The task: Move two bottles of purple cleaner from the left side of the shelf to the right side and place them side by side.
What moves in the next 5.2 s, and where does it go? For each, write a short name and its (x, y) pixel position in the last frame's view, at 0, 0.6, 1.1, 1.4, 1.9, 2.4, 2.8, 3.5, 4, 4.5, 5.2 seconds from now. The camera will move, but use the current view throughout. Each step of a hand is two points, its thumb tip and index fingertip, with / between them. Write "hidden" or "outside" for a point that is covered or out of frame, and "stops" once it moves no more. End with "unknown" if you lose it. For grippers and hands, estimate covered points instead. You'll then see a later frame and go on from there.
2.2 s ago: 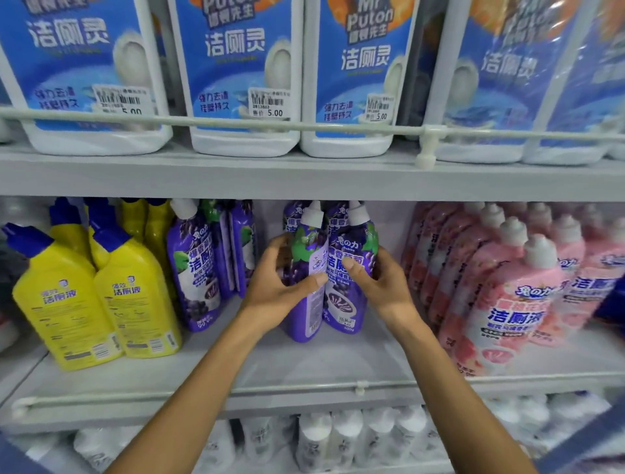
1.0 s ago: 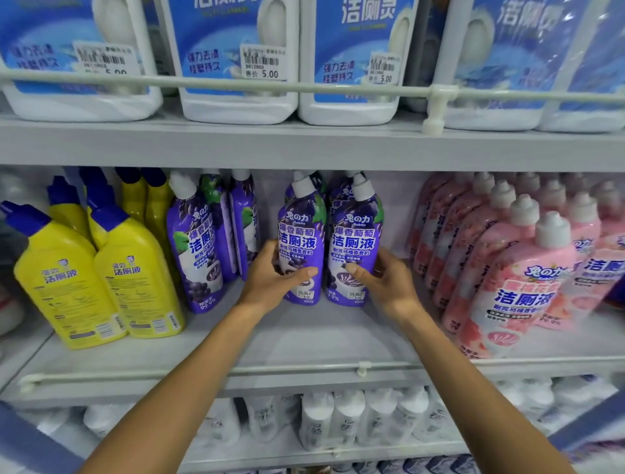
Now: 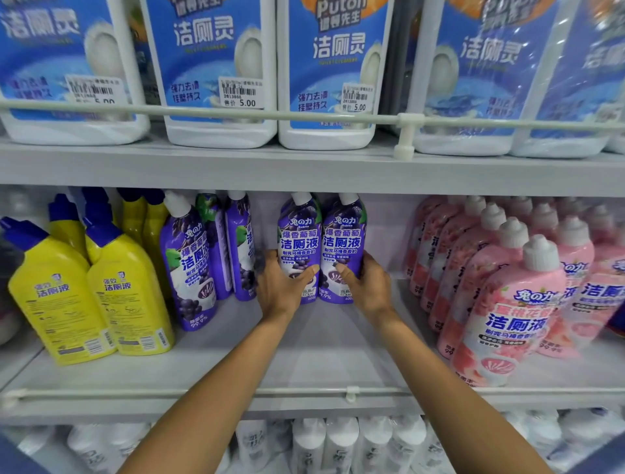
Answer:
purple cleaner bottle: (300, 249) (299, 251) (245, 250) (245, 250) (245, 250) (245, 250) (245, 250) (245, 250) (245, 250) hidden hidden
purple cleaner bottle: (343, 250) (343, 251) (322, 241) (322, 241) (322, 241) (322, 241) (322, 241) (322, 241) (322, 241) hidden hidden
purple cleaner bottle: (187, 264) (187, 264) (187, 264) (187, 264) (198, 249) (214, 284) (243, 280) (275, 267) (290, 261) stops
purple cleaner bottle: (241, 245) (241, 245) (241, 245) (241, 245) (241, 249) (275, 279) (298, 284) (347, 273) (353, 265) (347, 262) (346, 259)
left hand: (319, 266)/(288, 257) (311, 268)/(291, 254) (208, 256)/(230, 264) (159, 234)/(178, 231) (200, 251)/(174, 224) (230, 261)/(207, 232) (258, 269)/(232, 242) (282, 273)/(271, 262) (299, 285)/(284, 265) (302, 283)/(287, 271) (297, 279)/(288, 271)
right hand: (338, 267)/(349, 257) (341, 267)/(349, 261) (364, 257)/(345, 258) (277, 221)/(268, 221) (230, 219)/(245, 203) (264, 253)/(281, 217) (298, 273)/(305, 241) (320, 276)/(350, 260) (332, 272)/(359, 248) (328, 291)/(351, 262) (332, 294)/(353, 270)

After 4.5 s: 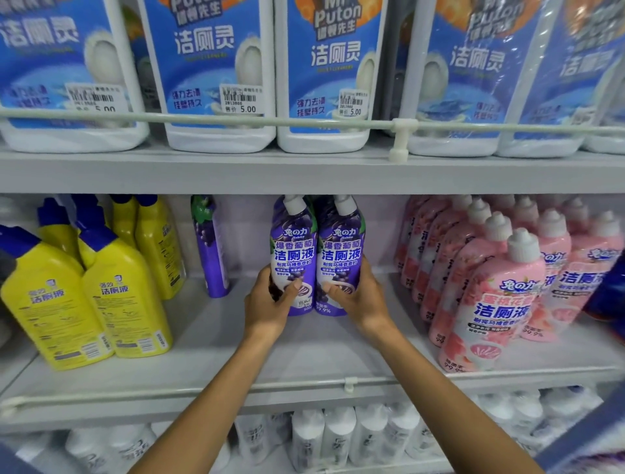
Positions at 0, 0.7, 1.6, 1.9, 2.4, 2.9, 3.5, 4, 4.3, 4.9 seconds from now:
purple cleaner bottle: (210, 246) (210, 246) (214, 251) (227, 274) (254, 286) (274, 277) (286, 274) (293, 273) stops
left hand: (298, 280)/(282, 268) (293, 276)/(283, 269) (223, 235)/(206, 222) (247, 259)/(220, 245) (282, 286)/(250, 241) (285, 299)/(267, 257) (300, 309)/(273, 285) (310, 305)/(276, 287) (305, 302)/(280, 286) (208, 303)/(226, 301)
right hand: (323, 287)/(345, 258) (327, 289)/(347, 265) (326, 289)/(346, 267) (326, 291)/(346, 266) (326, 291)/(346, 266) (329, 292)/(347, 269) (333, 269)/(349, 258) (331, 266)/(349, 255) (335, 268)/(349, 256) (377, 291)/(355, 291)

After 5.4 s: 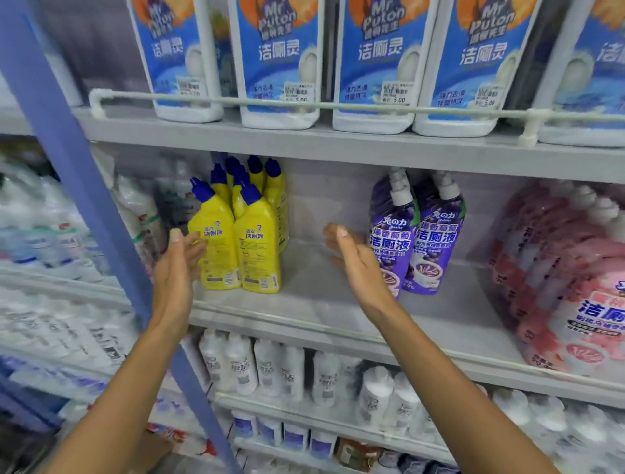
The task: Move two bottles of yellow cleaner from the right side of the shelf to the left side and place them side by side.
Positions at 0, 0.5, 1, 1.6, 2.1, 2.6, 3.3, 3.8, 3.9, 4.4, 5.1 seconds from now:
yellow cleaner bottle with blue cap: (215, 239) (207, 237) (243, 234) (264, 228) (272, 217) (288, 206) (273, 202) (265, 200) (261, 199) (198, 181) (198, 181)
yellow cleaner bottle with blue cap: (258, 240) (253, 238) (297, 241) (312, 235) (325, 234) (336, 217) (323, 214) (320, 213) (319, 213) (304, 185) (304, 185)
yellow cleaner bottle with blue cap: (221, 190) (221, 190) (221, 190) (221, 190) (221, 190) (221, 190) (221, 190) (221, 190) (221, 190) (221, 190) (219, 221)
yellow cleaner bottle with blue cap: (240, 192) (240, 192) (240, 192) (240, 192) (240, 192) (240, 192) (240, 192) (240, 192) (240, 192) (240, 192) (238, 221)
left hand: (174, 230)/(201, 232) (218, 244)/(208, 230) (264, 251)/(246, 248) (287, 229)/(288, 231) (297, 228)/(292, 221) (317, 221)/(299, 213) (301, 226)/(284, 216) (292, 220)/(285, 212) (285, 214)/(286, 208) (250, 219)/(269, 219) (225, 221)/(219, 204)
right hand: (336, 225)/(320, 231) (253, 224)/(259, 229) (294, 228)/(314, 246) (290, 250)/(326, 225) (304, 254)/(339, 237) (316, 231)/(347, 223) (305, 227)/(336, 219) (319, 223)/(334, 218) (324, 218)/(331, 217) (332, 223)/(327, 227) (219, 205)/(237, 200)

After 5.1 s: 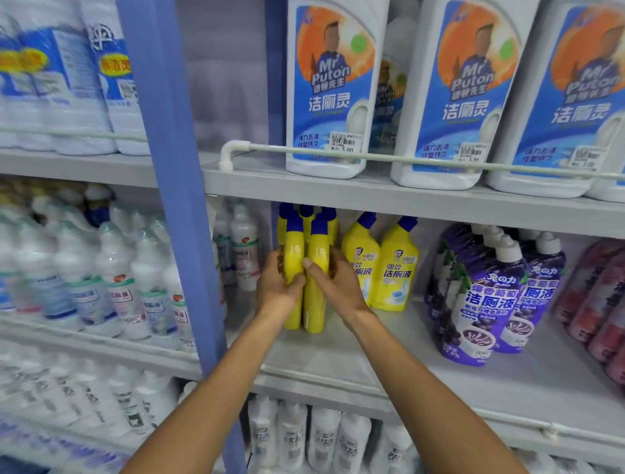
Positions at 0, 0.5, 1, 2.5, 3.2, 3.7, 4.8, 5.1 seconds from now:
yellow cleaner bottle with blue cap: (293, 272) (321, 293) (370, 298) (350, 275) (364, 285) (354, 268) (352, 263) (350, 263)
yellow cleaner bottle with blue cap: (316, 274) (354, 299) (398, 307) (406, 300) (407, 288) (404, 274) (397, 269) (395, 269)
left hand: (304, 274)/(292, 253) (333, 305)/(312, 275) (387, 312)/(362, 271) (371, 292)/(348, 276) (392, 298)/(349, 275) (381, 273)/(336, 262) (365, 274)/(348, 259) (363, 273)/(347, 258)
right hand: (304, 257)/(313, 249) (348, 289)/(347, 278) (386, 297)/(400, 272) (400, 301)/(421, 283) (397, 289)/(419, 269) (396, 277)/(424, 254) (383, 276)/(404, 257) (382, 277)/(403, 256)

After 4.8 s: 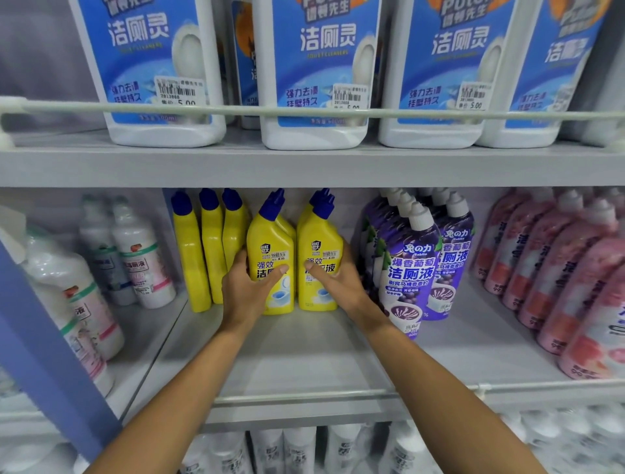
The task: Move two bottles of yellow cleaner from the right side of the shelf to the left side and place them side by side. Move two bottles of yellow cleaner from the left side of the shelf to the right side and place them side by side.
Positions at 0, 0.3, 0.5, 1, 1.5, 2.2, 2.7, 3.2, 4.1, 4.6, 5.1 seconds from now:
yellow cleaner bottle with blue cap: (190, 252) (190, 252) (190, 252) (190, 252) (187, 253) (182, 265) (165, 292) (153, 299) (155, 295) (154, 293) (177, 300)
yellow cleaner bottle with blue cap: (234, 230) (234, 230) (234, 230) (234, 230) (234, 230) (234, 230) (234, 230) (234, 230) (231, 247) (223, 256) (227, 287)
left hand: (285, 266)/(265, 252) (282, 265)/(263, 251) (283, 271)/(264, 253) (284, 286)/(261, 261) (191, 237)/(166, 229) (192, 249)/(175, 231) (173, 274)/(157, 251) (159, 283)/(131, 253) (161, 282)/(127, 251) (162, 283)/(133, 252) (194, 301)/(165, 267)
right hand: (307, 265)/(327, 240) (306, 266)/(326, 240) (307, 267)/(325, 240) (309, 269)/(326, 241) (309, 269)/(324, 243) (311, 270)/(325, 245) (323, 277)/(327, 263) (192, 206)/(206, 202) (224, 227)/(233, 210) (217, 247)/(233, 227) (216, 270)/(222, 255)

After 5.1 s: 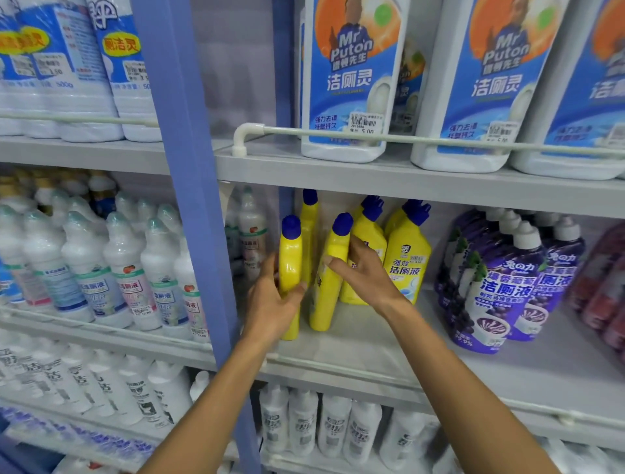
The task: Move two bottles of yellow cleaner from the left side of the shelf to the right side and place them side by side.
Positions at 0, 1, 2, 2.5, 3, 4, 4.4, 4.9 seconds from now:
yellow cleaner bottle with blue cap: (290, 278) (364, 276) (362, 264) (356, 262) (359, 262) (359, 262) (359, 262) hidden
yellow cleaner bottle with blue cap: (331, 274) (410, 280) (408, 272) (401, 268) stops
yellow cleaner bottle with blue cap: (310, 233) (310, 233) (310, 233) (310, 233) (309, 238) (328, 274) (351, 270) (354, 271)
left hand: (305, 280)/(285, 249) (393, 289)/(351, 264) (378, 283)/(363, 256) (371, 280)/(357, 259) (314, 229)/(298, 224) (335, 296)/(323, 258) (376, 290)/(340, 265) (379, 292)/(348, 262)
right hand: (326, 258)/(329, 246) (401, 294)/(428, 248) (402, 263)/(404, 253) (396, 261)/(399, 250) (394, 260)/(399, 249) (396, 265)/(399, 252) (396, 264)/(399, 252) (399, 273)/(410, 259)

